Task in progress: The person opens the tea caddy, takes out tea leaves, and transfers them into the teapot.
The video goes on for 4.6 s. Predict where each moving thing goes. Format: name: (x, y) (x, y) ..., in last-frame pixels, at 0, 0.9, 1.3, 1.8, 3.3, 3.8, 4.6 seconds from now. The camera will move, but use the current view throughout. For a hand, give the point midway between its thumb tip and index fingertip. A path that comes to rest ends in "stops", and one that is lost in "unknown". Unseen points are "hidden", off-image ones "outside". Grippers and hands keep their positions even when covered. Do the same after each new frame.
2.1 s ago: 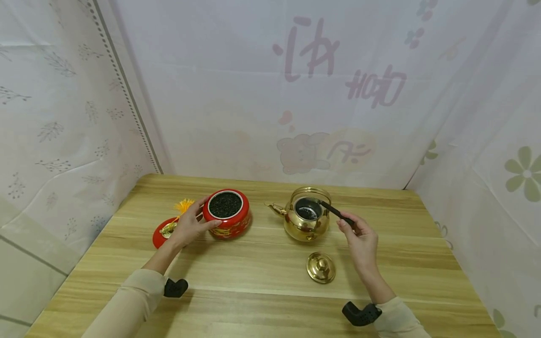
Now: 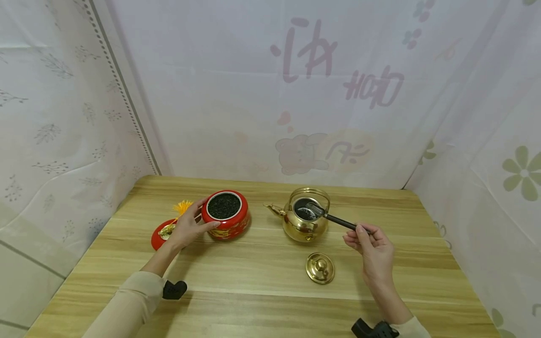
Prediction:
black tea scoop: (336, 220) (342, 218) (344, 217) (350, 217) (373, 228) (371, 233) (368, 237)
left hand: (206, 211) (206, 211) (206, 211) (205, 203) (261, 218) (262, 215) (265, 209)
right hand: (351, 226) (359, 226) (360, 227) (367, 227) (386, 237) (380, 240) (375, 242)

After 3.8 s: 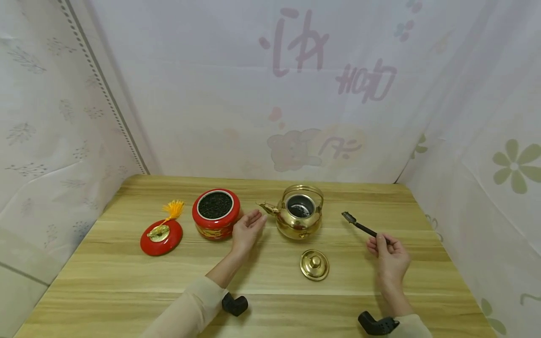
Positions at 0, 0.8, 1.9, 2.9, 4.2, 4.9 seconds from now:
black tea scoop: (364, 229) (361, 234) (358, 236) stops
right hand: (374, 236) (369, 238) (362, 248) (358, 254) (341, 243) (316, 257)

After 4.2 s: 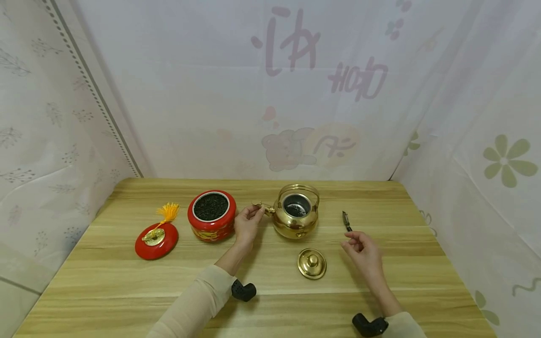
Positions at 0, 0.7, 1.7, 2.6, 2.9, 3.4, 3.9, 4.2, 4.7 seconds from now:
gold teapot lid: (312, 264) (312, 264) (311, 263) (311, 244) (310, 226) (296, 212) (294, 204) stops
right hand: (338, 241) (314, 256) (305, 263) (309, 242) (307, 225) (294, 207) (291, 200) stops

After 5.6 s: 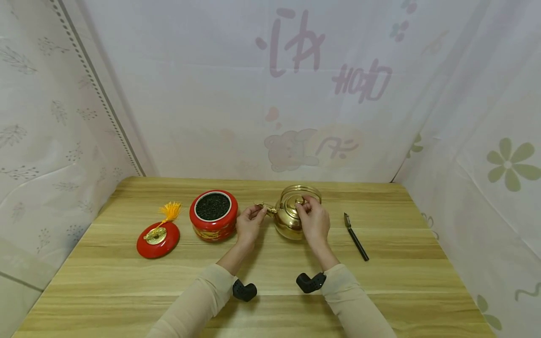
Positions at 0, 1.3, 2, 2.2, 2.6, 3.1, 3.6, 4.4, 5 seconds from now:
left hand: (257, 208) (258, 208) (256, 217) (256, 229) (236, 239) (181, 234) (150, 232) (144, 233) (149, 233)
right hand: (292, 200) (294, 201) (291, 213) (284, 215) (268, 220) (246, 222) (234, 221) (224, 215) (220, 213)

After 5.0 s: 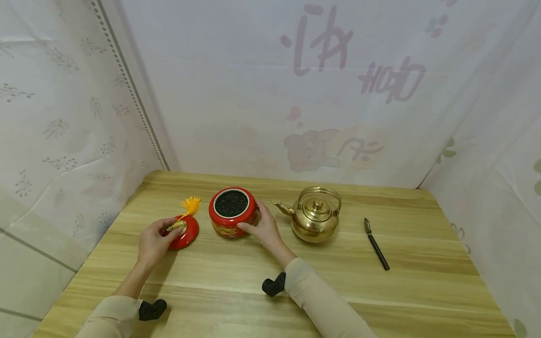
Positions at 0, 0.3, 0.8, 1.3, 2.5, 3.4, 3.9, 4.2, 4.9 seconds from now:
red tea caddy lid with yellow tassel: (179, 232) (180, 231) (180, 232) (180, 231) (210, 199) (230, 201) (234, 203) stops
left hand: (170, 226) (171, 226) (171, 227) (169, 226) (200, 192) (222, 193) (225, 195) stops

